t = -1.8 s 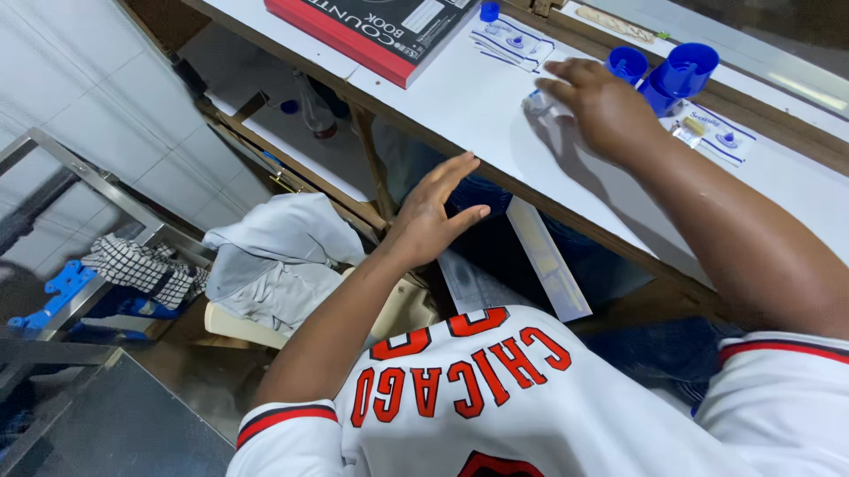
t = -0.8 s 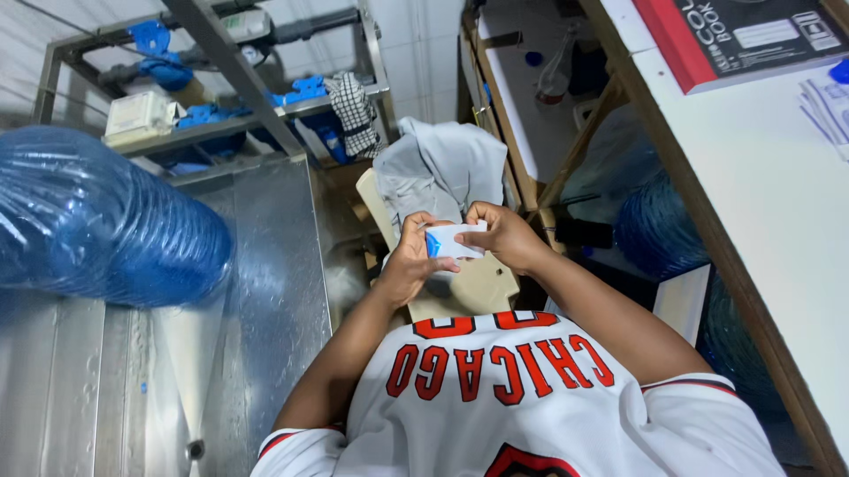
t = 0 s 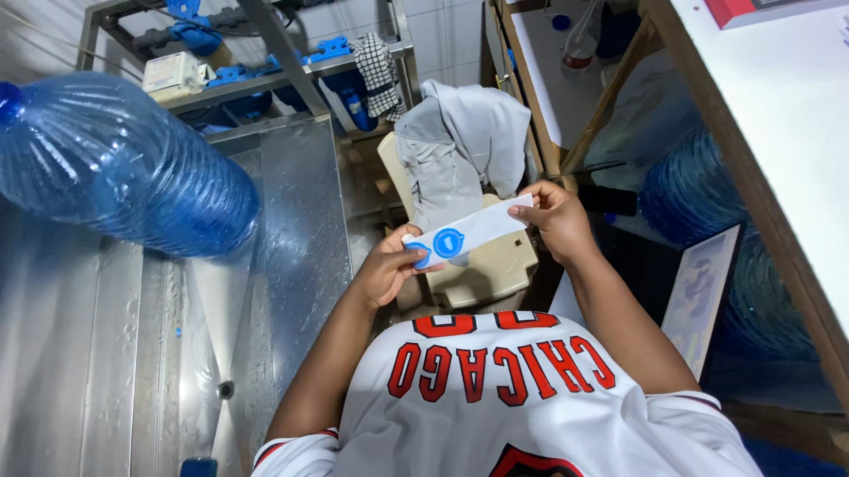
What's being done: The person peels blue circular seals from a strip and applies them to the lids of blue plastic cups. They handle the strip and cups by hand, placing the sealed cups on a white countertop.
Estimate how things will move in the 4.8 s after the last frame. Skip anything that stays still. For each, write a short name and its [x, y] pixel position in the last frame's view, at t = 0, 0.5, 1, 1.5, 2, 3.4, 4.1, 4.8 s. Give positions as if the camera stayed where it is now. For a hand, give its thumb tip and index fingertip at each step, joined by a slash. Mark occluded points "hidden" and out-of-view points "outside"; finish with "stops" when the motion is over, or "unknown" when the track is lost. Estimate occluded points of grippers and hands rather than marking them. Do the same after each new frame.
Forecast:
strip of blue round seals: [468, 232] [453, 272] [483, 283] [527, 248] [749, 168] [504, 302] [477, 270] [477, 267]
blue plastic cup-shaped cap: outside outside outside outside outside hidden [508, 218] [500, 212]
blue round seal: hidden hidden hidden [563, 244] [664, 296] [517, 210] [528, 212] [517, 212]
left hand: [427, 249]/[424, 239] [464, 283]/[447, 274] [497, 297]/[489, 285] [516, 261]/[528, 231] [773, 179]/[784, 167] [527, 256]/[538, 255] [482, 215]/[487, 217] [480, 214]/[483, 214]
right hand: [510, 209]/[517, 198] [457, 294]/[456, 256] [501, 297]/[495, 282] [580, 243]/[567, 244] [686, 291]/[675, 280] [490, 292]/[511, 218] [515, 307]/[557, 210] [504, 297]/[532, 207]

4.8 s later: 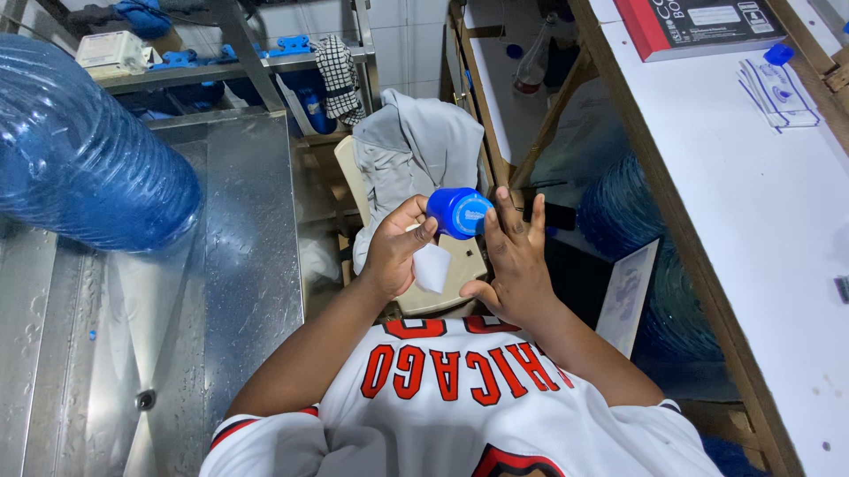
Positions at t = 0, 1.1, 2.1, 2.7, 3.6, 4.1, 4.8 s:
strip of blue round seals: [431, 268] [433, 268] [435, 223] [425, 200] [432, 206] [424, 203] [412, 166]
blue plastic cup-shaped cap: [455, 212] [445, 215] [509, 174] [695, 96] [689, 84] stops
left hand: [436, 216]/[439, 217] [436, 216]/[440, 214] [465, 208]/[460, 182] [426, 198]/[408, 171] [434, 223]/[427, 175] [412, 200]/[429, 172] [402, 176]/[408, 148]
right hand: [456, 296]/[485, 208] [430, 277]/[451, 192] [489, 195]/[496, 168] [639, 100]/[708, 79] [434, 197]/[444, 202] [433, 188]/[448, 214] [421, 225]/[430, 219]

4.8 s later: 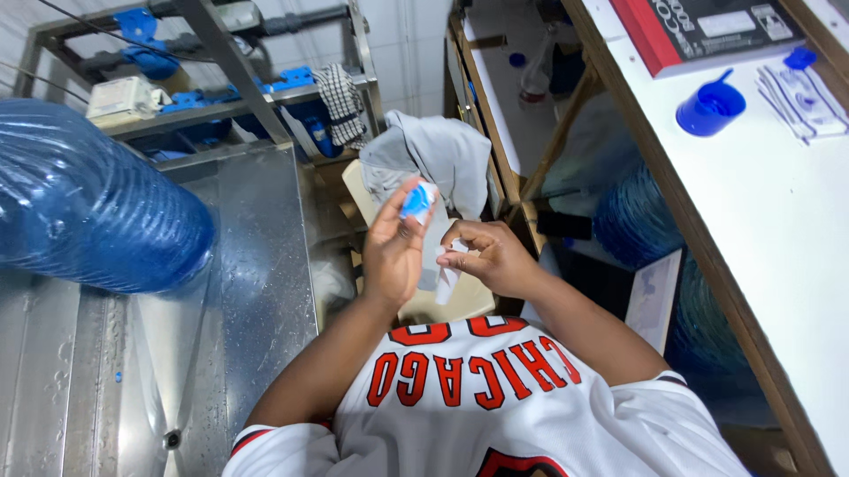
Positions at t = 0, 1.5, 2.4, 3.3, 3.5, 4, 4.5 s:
strip of blue round seals: [419, 203] [680, 380] [642, 307] [449, 269] [436, 275] [438, 262] [433, 258]
left hand: [409, 216]/[414, 182] [678, 391]/[693, 376] [640, 322]/[658, 300] [442, 278]/[438, 264] [434, 283]/[424, 261] [399, 283]/[394, 269] [361, 275]/[351, 266]
right hand: [432, 263]/[441, 256] [809, 397]/[744, 391] [620, 382]/[616, 382] [447, 274]/[454, 264] [446, 272]/[451, 263] [479, 247]/[482, 237] [510, 238]/[516, 231]

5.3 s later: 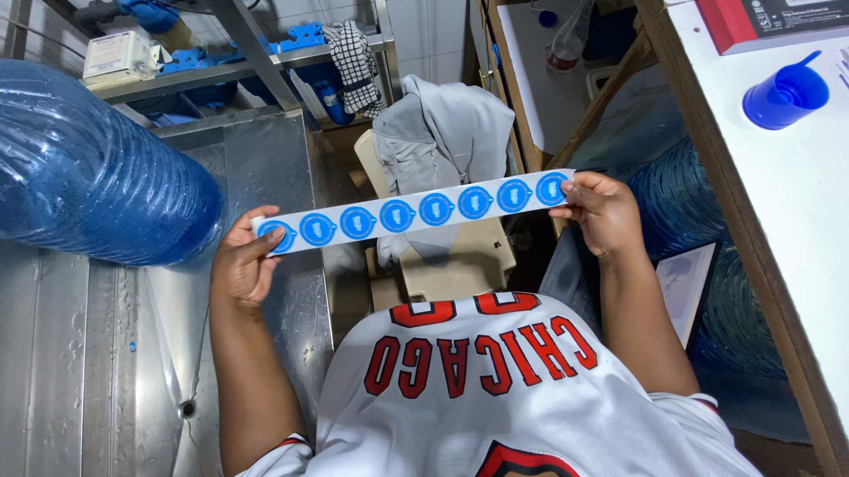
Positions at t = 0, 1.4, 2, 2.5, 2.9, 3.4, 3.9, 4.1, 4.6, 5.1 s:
strip of blue round seals: [415, 212] [447, 208] [455, 216] [450, 219] [451, 218] [452, 223] [457, 239] [457, 252] [473, 248] [471, 253]
left hand: [284, 231]/[273, 216] [246, 245]/[235, 230] [237, 251]/[225, 241] [211, 262]/[195, 258] [184, 255]/[180, 242] [187, 248]/[167, 247] [415, 221]/[407, 207] [452, 231]/[440, 214] [421, 245]/[417, 230] [409, 210]/[407, 201]
right hand: [562, 183]/[559, 184] [651, 167]/[657, 167] [686, 174]/[694, 169] [695, 172]/[717, 153] [716, 169]/[724, 163] [735, 171]/[740, 166] [511, 229]/[507, 150] [460, 254]/[444, 239] [493, 244]/[495, 246] [498, 256]/[497, 257]

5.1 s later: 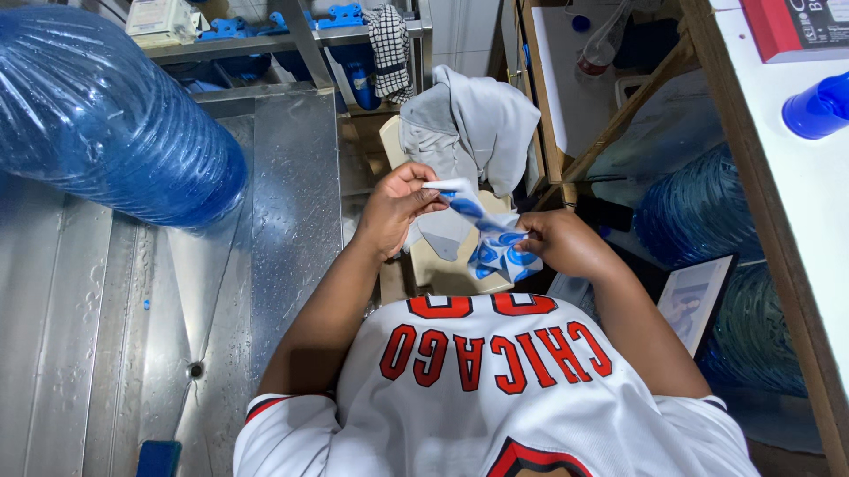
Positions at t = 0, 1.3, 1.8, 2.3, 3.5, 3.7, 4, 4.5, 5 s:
strip of blue round seals: [494, 238] [496, 273] [496, 267] [498, 269] [518, 328] [538, 341] [537, 338] [560, 325] [599, 347]
blue round seal: hidden hidden hidden hidden hidden [456, 276] [453, 309] [492, 315] [516, 336]
left hand: [437, 189]/[435, 181] [490, 264]/[501, 245] [483, 269]/[485, 253] [455, 257]/[449, 229] [469, 303]/[472, 263] [464, 289]/[475, 262] [448, 332]/[489, 265] [490, 333]/[515, 292] [510, 363]/[560, 283]
right hand: [519, 244]/[519, 245] [507, 271]/[498, 267] [518, 256]/[509, 249] [528, 265]/[525, 265] [548, 332]/[548, 336] [552, 331]/[548, 335] [550, 333]/[544, 329] [571, 333]/[577, 319] [626, 360]/[654, 335]

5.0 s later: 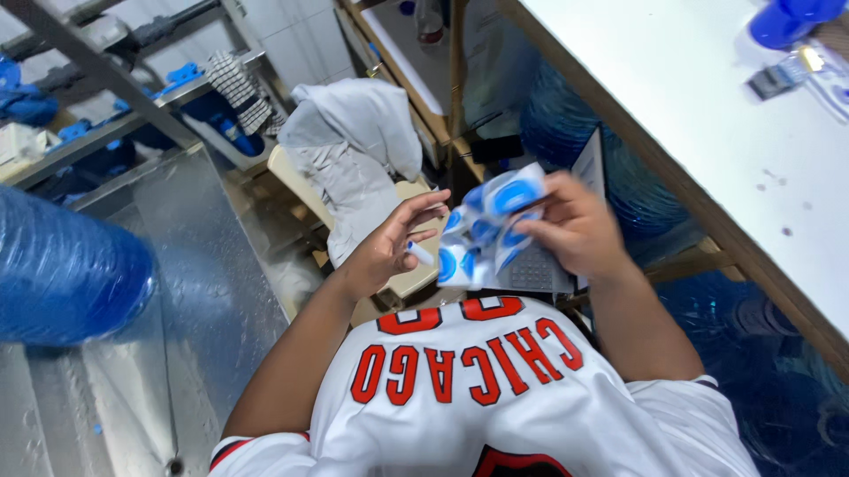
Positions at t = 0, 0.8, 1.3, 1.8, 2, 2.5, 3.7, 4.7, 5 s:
strip of blue round seals: [488, 225] outside stops
blue plastic cup-shaped cap: [812, 7] [812, 7] [812, 7] [812, 7] [812, 7] [738, 40] [627, 166] [596, 176] [611, 182]
blue round seal: [419, 252] [635, 169] [673, 185] [704, 187] [735, 189] [761, 208] [665, 169] [642, 171] [636, 172]
left hand: [414, 271]/[441, 195] [647, 161]/[620, 159] [658, 183]/[668, 137] [647, 198]/[743, 136] [739, 94]/[800, 16] outside/[719, 16] [615, 131]/[612, 153] [585, 145]/[588, 163] [596, 145]/[602, 163]
right hand: [516, 226]/[525, 194] [638, 185]/[646, 160] [671, 222]/[688, 192] [713, 199]/[722, 200] [745, 206]/[756, 192] [763, 226]/[765, 195] [656, 189]/[650, 162] [570, 251]/[613, 156] [598, 195]/[647, 133]

